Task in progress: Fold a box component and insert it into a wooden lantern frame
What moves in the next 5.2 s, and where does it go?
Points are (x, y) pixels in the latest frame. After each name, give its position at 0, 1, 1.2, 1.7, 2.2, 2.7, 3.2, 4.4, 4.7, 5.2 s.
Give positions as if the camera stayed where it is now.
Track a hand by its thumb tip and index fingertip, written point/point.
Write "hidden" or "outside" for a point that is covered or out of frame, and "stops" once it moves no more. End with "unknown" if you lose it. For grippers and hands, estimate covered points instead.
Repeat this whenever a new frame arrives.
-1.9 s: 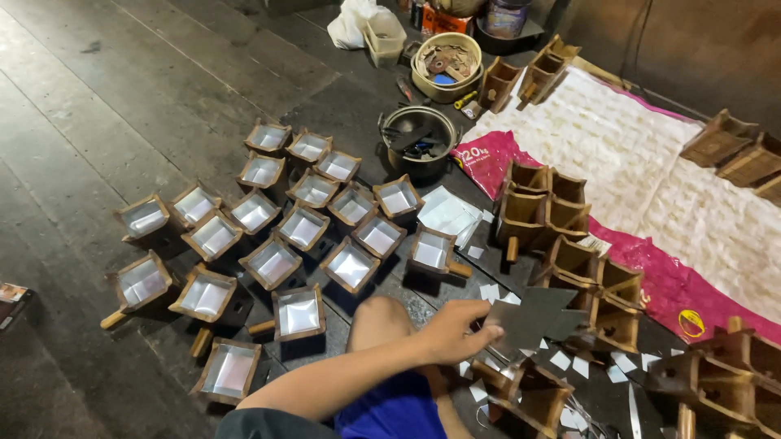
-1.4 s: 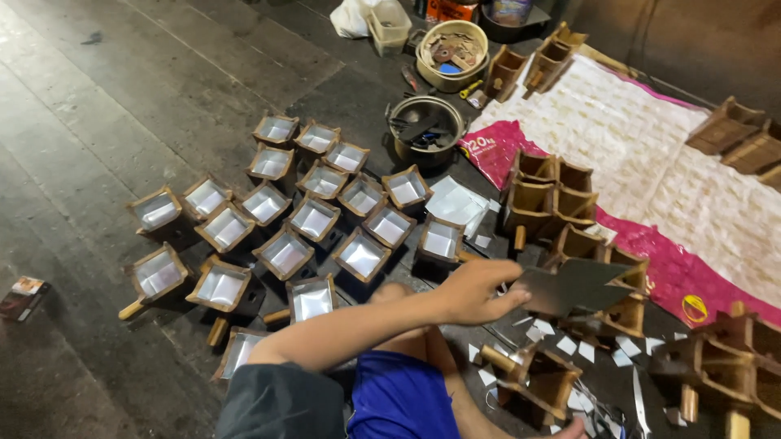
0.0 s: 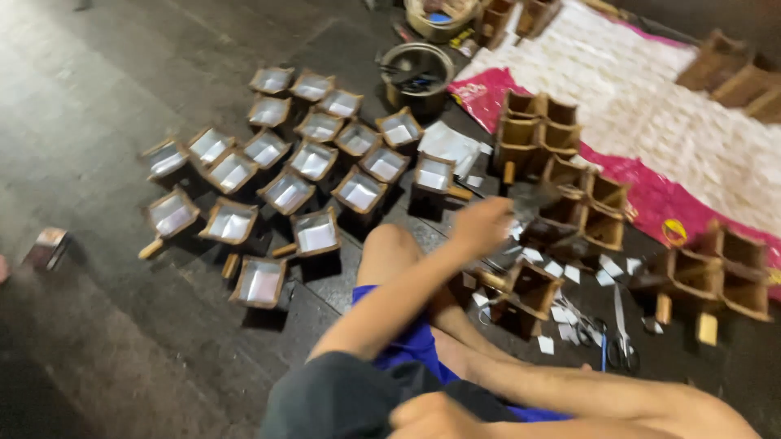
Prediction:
cross-shaped metal sheet (box liner): (527, 205) (561, 230) (524, 233) (498, 306) (495, 238) (525, 209) (566, 171) (512, 235) (528, 250) (529, 246)
small square wooden block: hidden hidden hidden hidden hidden (570, 284) (570, 284) (573, 299) (565, 272) (532, 260)
wooden lantern frame with handle: (525, 296) (525, 296) (525, 296) (527, 288) (525, 272) (580, 220) stops
left hand: (507, 221)/(515, 209) (519, 244)/(499, 253) (495, 251)/(480, 258) (473, 318)/(467, 327) (485, 260)/(476, 259) (413, 43)/(414, 41) (534, 197)/(525, 198) (497, 242)/(495, 247) (517, 265)/(510, 258) (534, 258)/(520, 246)
right hand: outside/(434, 434) (496, 411)/(489, 420) (545, 401)/(538, 415) (529, 298)/(540, 290) (521, 268)/(519, 260) (400, 403)/(368, 369) (441, 405)/(397, 415) (570, 297)/(576, 290) (560, 272)/(595, 260) (538, 262)/(561, 259)

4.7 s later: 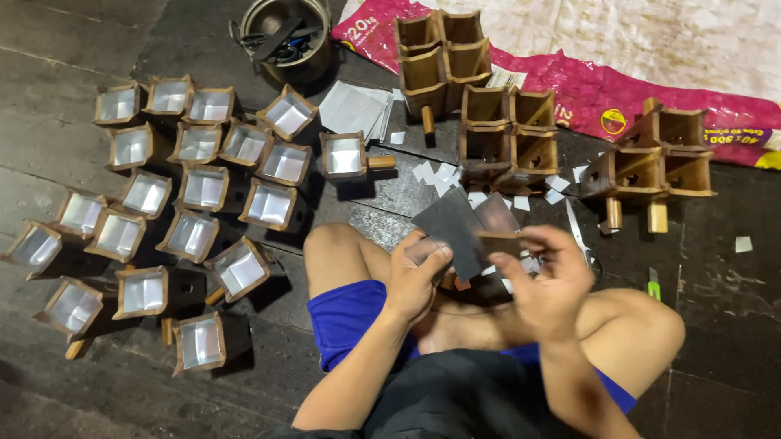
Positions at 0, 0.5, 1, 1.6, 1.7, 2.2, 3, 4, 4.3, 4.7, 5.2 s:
cross-shaped metal sheet (box liner): (459, 232) (451, 240) (462, 244) (461, 245) (461, 244) (461, 242) (461, 241) (436, 250) (450, 270) (447, 260) (467, 252)
small square wooden block: (500, 245) (461, 249) (464, 254) (465, 255) (465, 255) (464, 253) (463, 252) (452, 258) (468, 257) (443, 247) (473, 235)
left hand: (451, 251)/(443, 245) (459, 252)/(443, 240) (466, 258)/(447, 243) (469, 260)/(448, 245) (468, 260)/(447, 245) (468, 256)/(446, 243) (466, 255)/(446, 238) (450, 269)/(437, 271) (438, 263)/(435, 235) (444, 254)/(422, 230) (363, 236)/(387, 213)
right hand: (492, 255)/(525, 230) (464, 256)/(486, 247) (478, 260)/(493, 240) (476, 257)/(489, 241) (476, 257)/(489, 240) (473, 257)/(490, 242) (472, 258)/(491, 242) (467, 265)/(473, 257) (480, 256)/(485, 244) (472, 249)/(491, 209) (479, 250)/(501, 222)

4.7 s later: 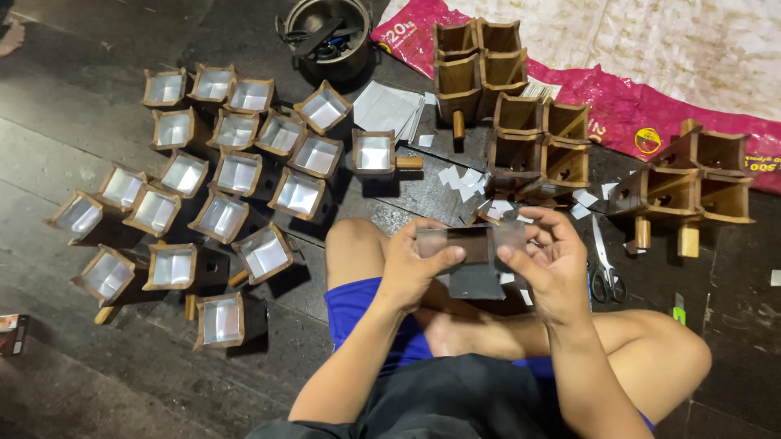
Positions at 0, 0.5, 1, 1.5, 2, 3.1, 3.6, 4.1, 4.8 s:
cross-shaped metal sheet (box liner): (472, 260) (493, 254) (443, 242) (452, 238) (462, 241) (462, 243) (464, 243) (461, 245) (450, 255)
small square wooden block: (469, 248) (499, 238) (468, 234) (455, 228) (456, 233) (456, 236) (458, 236) (457, 238) (460, 250)
left hand: (470, 253)/(449, 229) (393, 228)/(418, 208) (369, 219)/(425, 185) (424, 231)/(416, 190) (447, 232)/(428, 214) (442, 234)/(425, 224) (448, 234)/(428, 224) (444, 240)/(423, 228) (452, 254)/(430, 243)
right hand: (499, 251)/(521, 213) (505, 252)/(530, 227) (485, 243)/(484, 216) (462, 238)/(483, 209) (468, 243)/(487, 224) (476, 244)/(488, 228) (477, 240)/(489, 228) (474, 244)/(487, 236) (483, 251)/(484, 253)

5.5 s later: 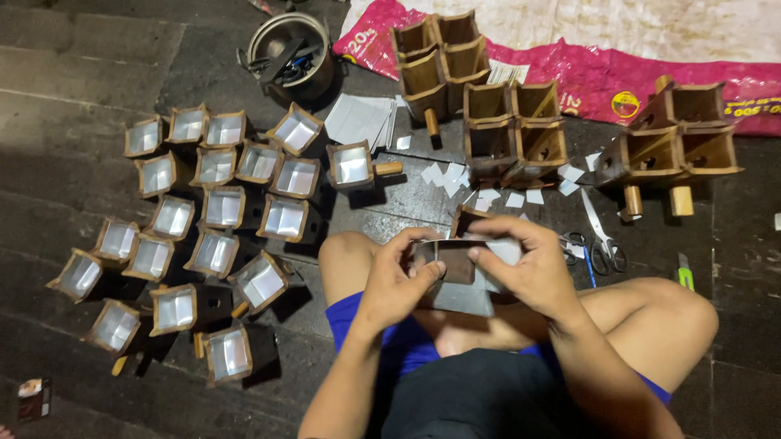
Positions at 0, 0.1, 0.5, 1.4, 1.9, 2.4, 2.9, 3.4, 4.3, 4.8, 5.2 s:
cross-shaped metal sheet (box liner): (464, 274) (464, 264) (472, 251) (470, 255) (468, 256) (470, 257) (470, 258) (468, 257) (464, 270) (467, 258) (473, 260)
left hand: (442, 263)/(438, 232) (439, 262)/(428, 238) (447, 260)/(429, 252) (457, 263)/(450, 240) (447, 254)/(443, 239) (449, 256)/(445, 245) (449, 257)/(445, 247) (449, 256)/(445, 246) (450, 261)/(445, 238) (453, 257)/(444, 231) (452, 249)/(446, 233)
right hand: (473, 253)/(473, 225) (486, 250)/(501, 208) (476, 267)/(497, 230) (480, 258)/(483, 244) (474, 258)/(480, 244) (477, 258)/(480, 246) (480, 259)/(482, 245) (472, 259)/(478, 232) (477, 266)/(479, 251) (482, 257)/(504, 207) (467, 265)/(477, 243)

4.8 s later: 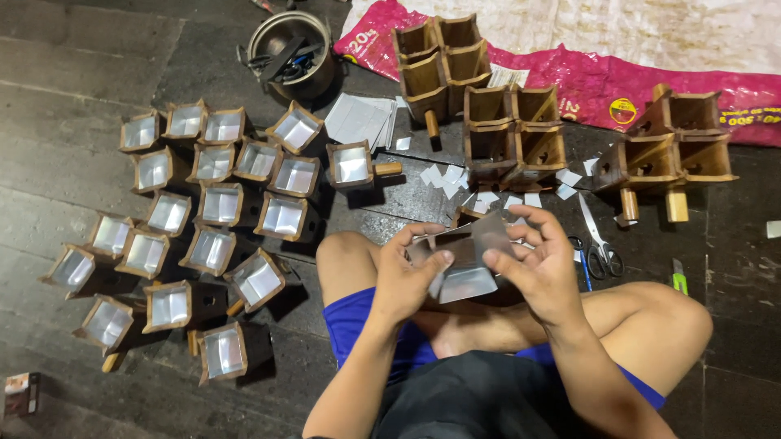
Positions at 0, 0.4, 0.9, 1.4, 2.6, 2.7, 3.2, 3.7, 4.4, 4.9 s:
cross-shaped metal sheet (box liner): (466, 259) (473, 261) (473, 260) (474, 260) (480, 265) (485, 265) (517, 267) (539, 273) (563, 262) (563, 265)
small square wooden block: (460, 251) (465, 256) (465, 255) (466, 255) (479, 255) (485, 255) (519, 260) (542, 264) hidden hidden
left hand: (452, 257)/(444, 231) (452, 249)/(447, 233) (459, 257)/(448, 232) (461, 255)/(449, 232) (471, 255)/(465, 233) (477, 255)/(473, 234) (509, 254)/(503, 231) (533, 263)/(533, 242) (544, 256)/(553, 236) (550, 253)/(551, 238)
right hand: (482, 258)/(504, 209) (467, 266)/(477, 244) (478, 255)/(484, 249) (478, 252)/(484, 247) (497, 247)/(501, 256) (503, 248)/(505, 258) (580, 263)/(558, 249) (554, 269)/(564, 268) (574, 280)/(580, 274) (578, 259)/(592, 243)

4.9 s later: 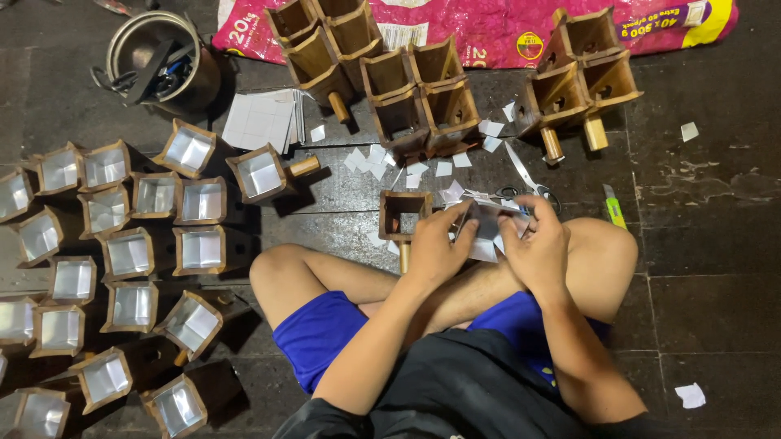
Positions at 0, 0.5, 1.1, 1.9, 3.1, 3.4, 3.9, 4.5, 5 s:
cross-shaped metal sheet (box liner): (488, 229) (466, 242) (445, 247) (424, 295) (414, 288) (411, 290) (403, 284) (397, 281) (401, 251)
left hand: (473, 222)/(471, 205) (446, 233)/(453, 208) (425, 238)/(433, 234) (423, 296)/(424, 273) (383, 312)/(403, 270) (386, 294)/(400, 269) (386, 293)/(391, 264) (387, 278)/(388, 259) (372, 247)/(366, 235)
right hand: (502, 220)/(510, 201) (480, 228)/(491, 228) (463, 250)/(481, 239) (462, 302)/(460, 281) (456, 288)/(451, 282) (449, 290)/(443, 287) (433, 302)/(443, 286) (426, 305)/(427, 287) (452, 324)/(477, 256)

